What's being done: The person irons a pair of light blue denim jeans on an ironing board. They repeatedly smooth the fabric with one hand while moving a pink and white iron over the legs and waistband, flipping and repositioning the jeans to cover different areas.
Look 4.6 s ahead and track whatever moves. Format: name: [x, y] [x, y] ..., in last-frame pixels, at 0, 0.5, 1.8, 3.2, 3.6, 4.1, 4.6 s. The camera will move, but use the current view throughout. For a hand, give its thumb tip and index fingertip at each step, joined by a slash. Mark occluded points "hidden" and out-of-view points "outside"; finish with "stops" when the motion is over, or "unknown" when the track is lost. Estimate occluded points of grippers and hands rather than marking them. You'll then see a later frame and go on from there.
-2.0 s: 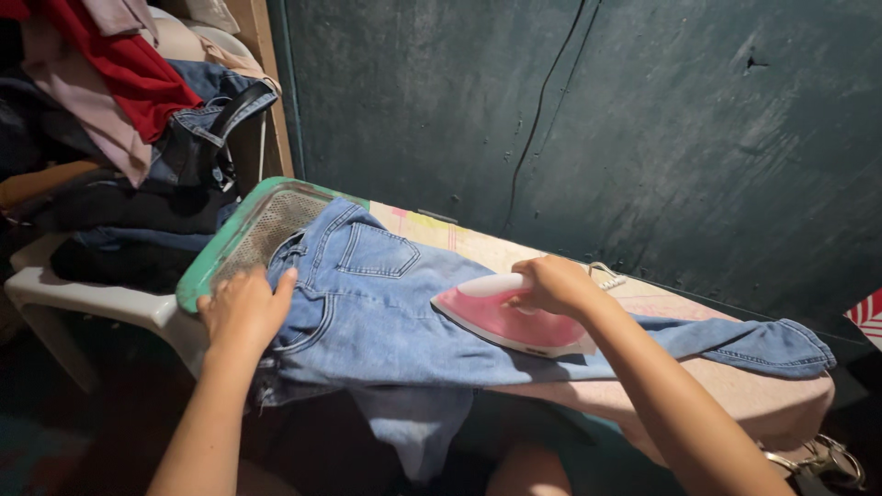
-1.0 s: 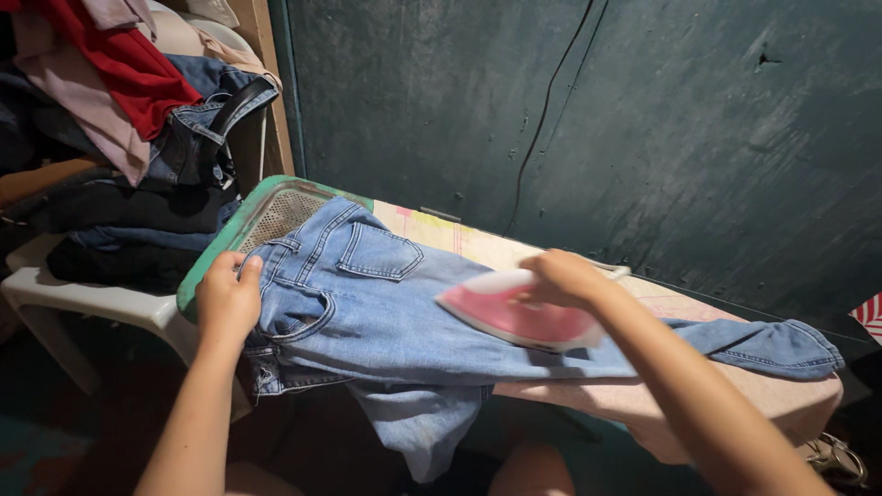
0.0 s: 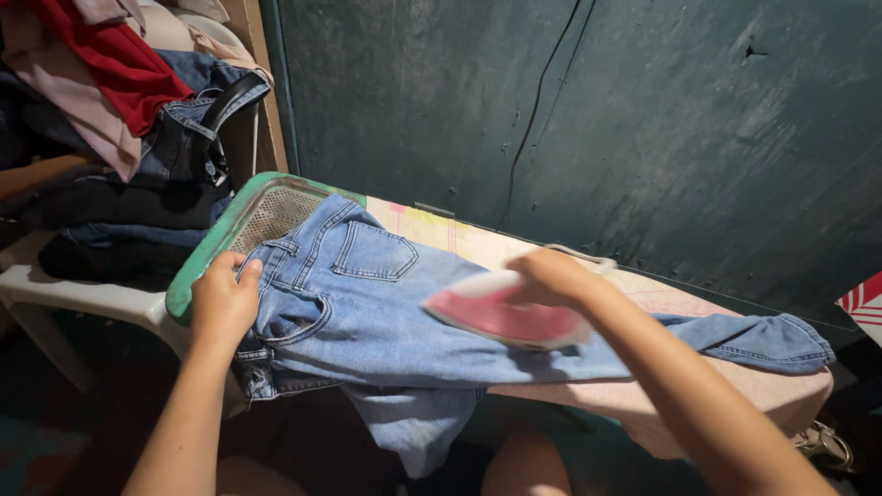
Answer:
pink and white iron: [506, 311] [575, 326] [469, 301] [498, 302] [545, 323] [477, 312] [458, 308]
light blue denim jeans: [411, 317] [422, 306] [412, 337] [435, 333] [435, 333] [435, 333] [432, 353]
left hand: [259, 261]/[244, 260] [443, 376]/[470, 344] [270, 284]/[252, 278] [398, 325]/[401, 287] [396, 332]/[394, 290] [368, 308]/[364, 266] [271, 274]/[266, 251]
right hand: [511, 304]/[515, 283] [574, 318]/[587, 299] [469, 291]/[471, 262] [492, 295]/[502, 272] [550, 318]/[554, 299] [481, 306]/[485, 283] [467, 303]/[469, 281]

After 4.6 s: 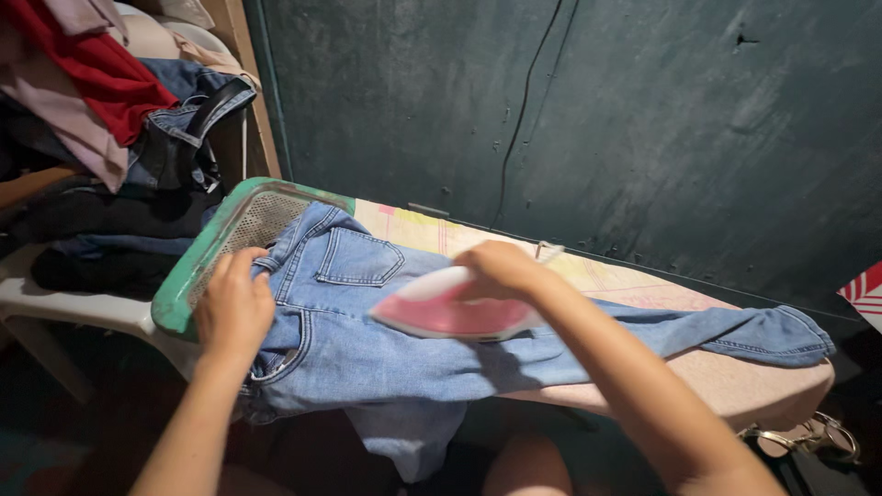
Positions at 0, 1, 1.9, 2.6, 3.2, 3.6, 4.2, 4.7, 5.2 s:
pink and white iron: [452, 307] [639, 222] [766, 217] [784, 190] [800, 182] [737, 185] [717, 216] [701, 227] [702, 226]
light blue denim jeans: [420, 351] [376, 305] [413, 295] [419, 305] [401, 312] [418, 313] [385, 313] [397, 304] [393, 319]
left hand: [266, 278]/[261, 255] [501, 299]/[499, 271] [550, 325]/[535, 319] [691, 342]/[688, 321] [749, 423]/[748, 398] [567, 377]/[564, 367] [521, 319]/[513, 314] [536, 323]/[540, 303] [560, 354]/[565, 355]
right hand: [460, 302]/[463, 280] [635, 211]/[655, 208] [760, 218]/[789, 216] [767, 190]/[806, 195] [787, 189]/[818, 194] [725, 187]/[762, 191] [712, 220]/[741, 218] [691, 231]/[724, 225] [698, 231]/[728, 228]

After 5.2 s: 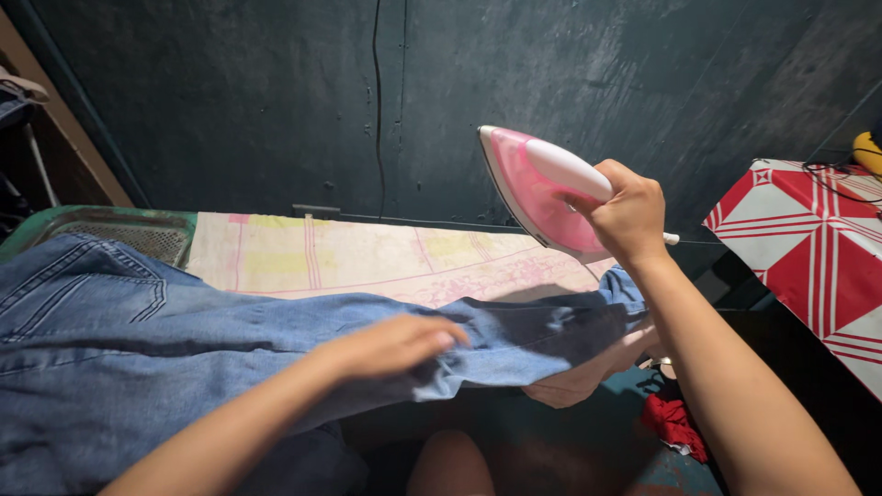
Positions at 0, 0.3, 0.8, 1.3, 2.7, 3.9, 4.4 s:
pink and white iron: [549, 193] [503, 231] [542, 188] [447, 175] [432, 207] stops
light blue denim jeans: [248, 355] [267, 368] [278, 353] [291, 349] [291, 349] [275, 337] [271, 359]
left hand: [445, 345]/[457, 343] [394, 354]/[399, 303] [361, 261]/[352, 250] [357, 253]/[354, 249] [295, 344]/[298, 306] [352, 403]/[341, 392] [285, 293]/[279, 291]
right hand: [553, 196]/[579, 188] [515, 225]/[534, 206] [546, 182]/[574, 172] [459, 197]/[466, 186] [592, 239]/[617, 219] [678, 281]/[688, 268] [670, 268]/[683, 273]

